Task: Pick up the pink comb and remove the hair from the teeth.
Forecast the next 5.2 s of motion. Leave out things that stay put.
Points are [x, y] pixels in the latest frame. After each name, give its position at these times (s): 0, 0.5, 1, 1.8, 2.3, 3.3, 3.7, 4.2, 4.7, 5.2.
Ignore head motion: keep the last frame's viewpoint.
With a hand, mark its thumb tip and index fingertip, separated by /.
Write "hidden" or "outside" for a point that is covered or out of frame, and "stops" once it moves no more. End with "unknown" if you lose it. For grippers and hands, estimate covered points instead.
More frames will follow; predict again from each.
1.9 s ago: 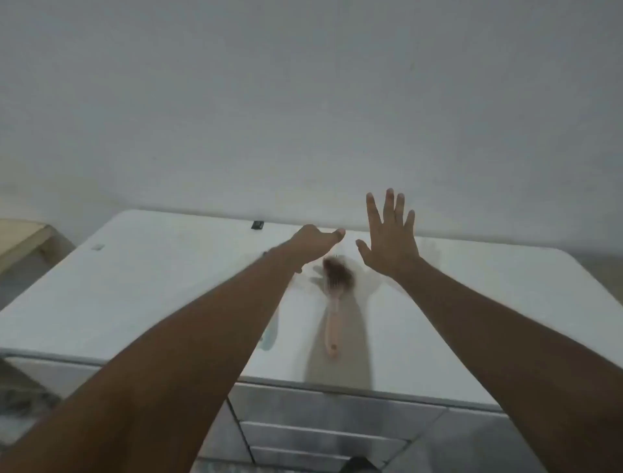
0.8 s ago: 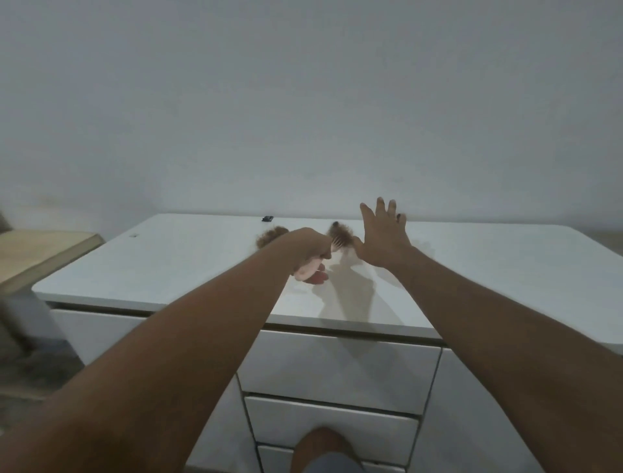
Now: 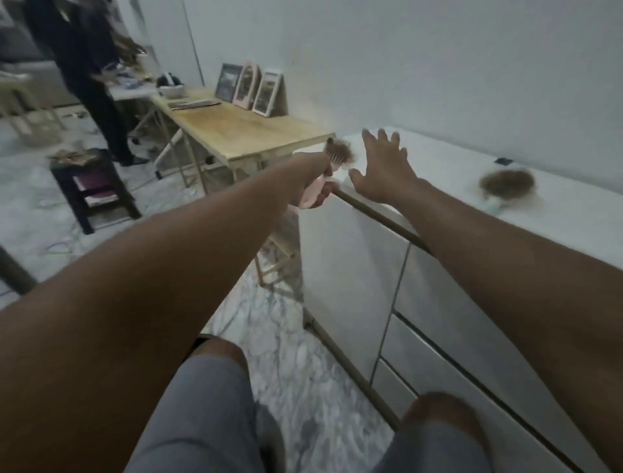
pink hairbrush: [324, 176] [191, 247] [180, 273] [171, 337] [144, 386] [147, 402] [141, 413] [143, 401] [146, 398] [138, 396]
left hand: [326, 178]/[332, 181] [195, 245]/[198, 248] [184, 269]/[190, 273] [172, 339]/[178, 337] [146, 386]/[155, 389] [149, 402]/[155, 406] [140, 413]/[150, 413] [145, 403]/[152, 403] [147, 401]/[155, 400] [138, 401]/[149, 396]
right hand: [352, 169]/[370, 132] [232, 233]/[245, 201] [210, 268]/[220, 237] [209, 312]/[205, 293] [169, 365]/[170, 363] [147, 366]/[158, 355] [161, 324]/[160, 325] [152, 374]/[169, 351] [170, 322]/[170, 334] [181, 377]/[188, 374]

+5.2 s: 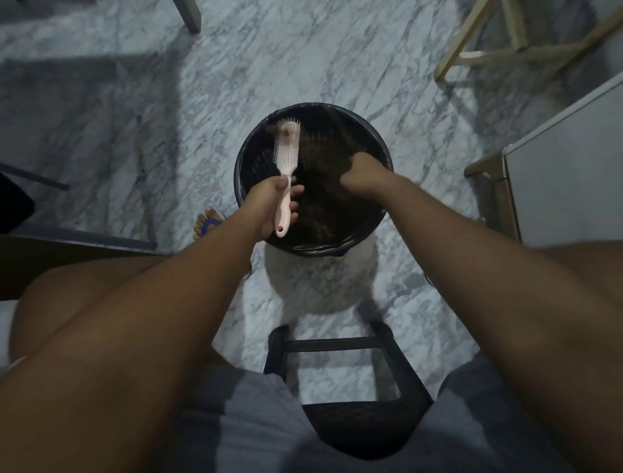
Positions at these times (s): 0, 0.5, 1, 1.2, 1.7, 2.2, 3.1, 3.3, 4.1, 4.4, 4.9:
pink hairbrush: [286, 177] [297, 181] [289, 181] [297, 181] [314, 184] [296, 178] [289, 181] [292, 180] [306, 182] [297, 185] [303, 184]
left hand: [286, 183]/[298, 183] [295, 186]/[306, 188] [288, 187]/[300, 187] [295, 187]/[305, 186] [314, 191]/[322, 191] [295, 186]/[308, 184] [288, 189]/[300, 186] [291, 188]/[303, 186] [304, 188]/[313, 188] [295, 192]/[307, 191] [299, 195]/[310, 187]
right hand: [344, 181]/[347, 179] [329, 132]/[327, 138] [346, 165]/[350, 162] [312, 140]/[328, 115] [317, 119]/[320, 119] [338, 177]/[364, 129] [364, 112]/[357, 117] [343, 176]/[360, 133] [323, 118]/[339, 145] [344, 123]/[346, 133] [327, 134]/[331, 151]

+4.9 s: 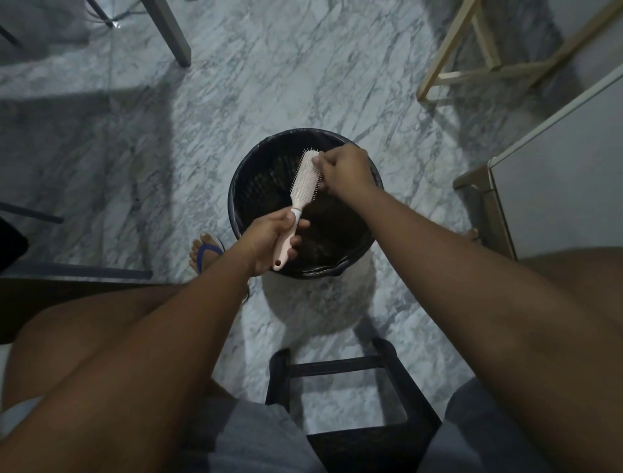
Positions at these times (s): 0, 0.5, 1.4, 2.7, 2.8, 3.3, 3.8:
right hand: [317, 159]/[322, 174] [288, 185]/[302, 157] [314, 135]/[318, 145] [315, 160]/[324, 179] [303, 174]/[317, 174] [316, 160]/[328, 151] [341, 122]/[334, 135]

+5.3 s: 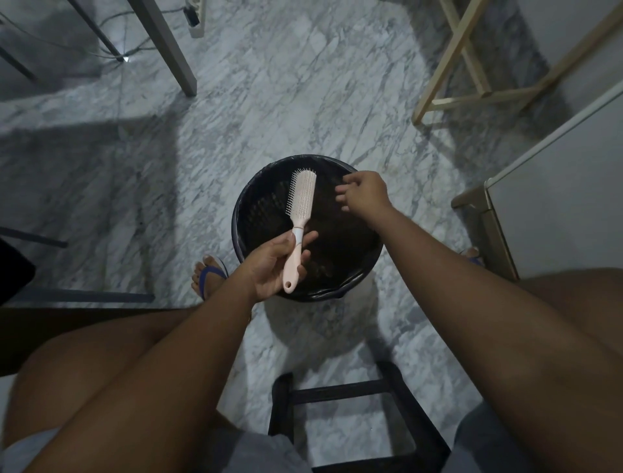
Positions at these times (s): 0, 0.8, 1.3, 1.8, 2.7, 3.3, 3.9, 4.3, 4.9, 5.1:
pink hairbrush: [297, 229] [304, 233] [306, 231] [314, 230] [308, 235] [308, 236] [296, 231] [309, 230] [308, 231] [308, 236]
left hand: [297, 238]/[309, 229] [302, 245]/[313, 232] [305, 240]/[317, 231] [312, 242]/[322, 230] [306, 244]/[318, 234] [307, 245]/[318, 236] [295, 239]/[305, 232] [307, 240]/[319, 230] [307, 241]/[319, 234] [308, 245]/[319, 235]
right hand: [349, 185]/[343, 181] [342, 176]/[333, 185] [311, 198]/[317, 204] [302, 188]/[327, 171] [331, 192]/[327, 197] [324, 202]/[325, 207] [342, 163]/[336, 171] [318, 196]/[325, 204] [329, 173]/[330, 183] [315, 182]/[321, 180]

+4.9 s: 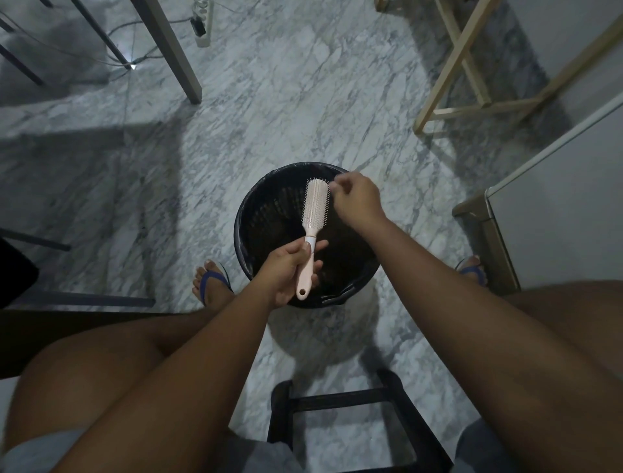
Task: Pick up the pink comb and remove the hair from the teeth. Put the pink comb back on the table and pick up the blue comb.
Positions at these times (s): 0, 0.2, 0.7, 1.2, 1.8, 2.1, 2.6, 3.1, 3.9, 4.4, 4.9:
pink hairbrush: [310, 238] [310, 242] [306, 234] [302, 238] [303, 238] [308, 234] [289, 221] [301, 237] [287, 234] [297, 251] [335, 186]
left hand: [309, 247]/[321, 240] [309, 252]/[321, 242] [305, 244]/[317, 236] [301, 247]/[312, 240] [303, 246]/[315, 240] [305, 242]/[320, 238] [289, 231]/[304, 222] [298, 246]/[314, 240] [286, 242]/[300, 238] [299, 260]/[307, 259] [332, 199]/[341, 203]
right hand: [331, 181]/[333, 190] [318, 189]/[323, 187] [330, 181]/[331, 203] [340, 155]/[337, 175] [333, 186]/[329, 201] [331, 226]/[340, 194] [363, 192]/[350, 206] [328, 169]/[333, 209] [323, 231]/[321, 214] [330, 254]/[338, 220] [362, 194]/[378, 149]

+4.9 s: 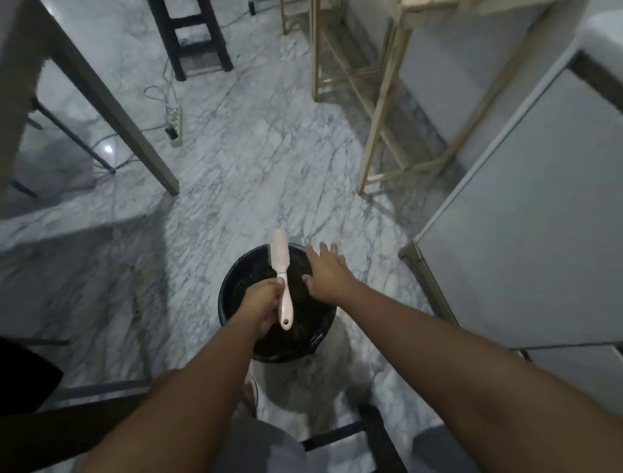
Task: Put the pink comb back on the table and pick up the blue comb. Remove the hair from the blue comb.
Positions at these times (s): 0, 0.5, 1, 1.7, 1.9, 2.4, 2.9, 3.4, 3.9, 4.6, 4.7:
pink hairbrush: [282, 277] outside hidden hidden hidden hidden hidden hidden hidden hidden hidden
light blue hairbrush: hidden outside outside outside outside outside outside outside [577, 32] [258, 269] [263, 283]
left hand: [282, 283]/[290, 284] outside unknown
right hand: [304, 274]/[311, 241] outside unknown

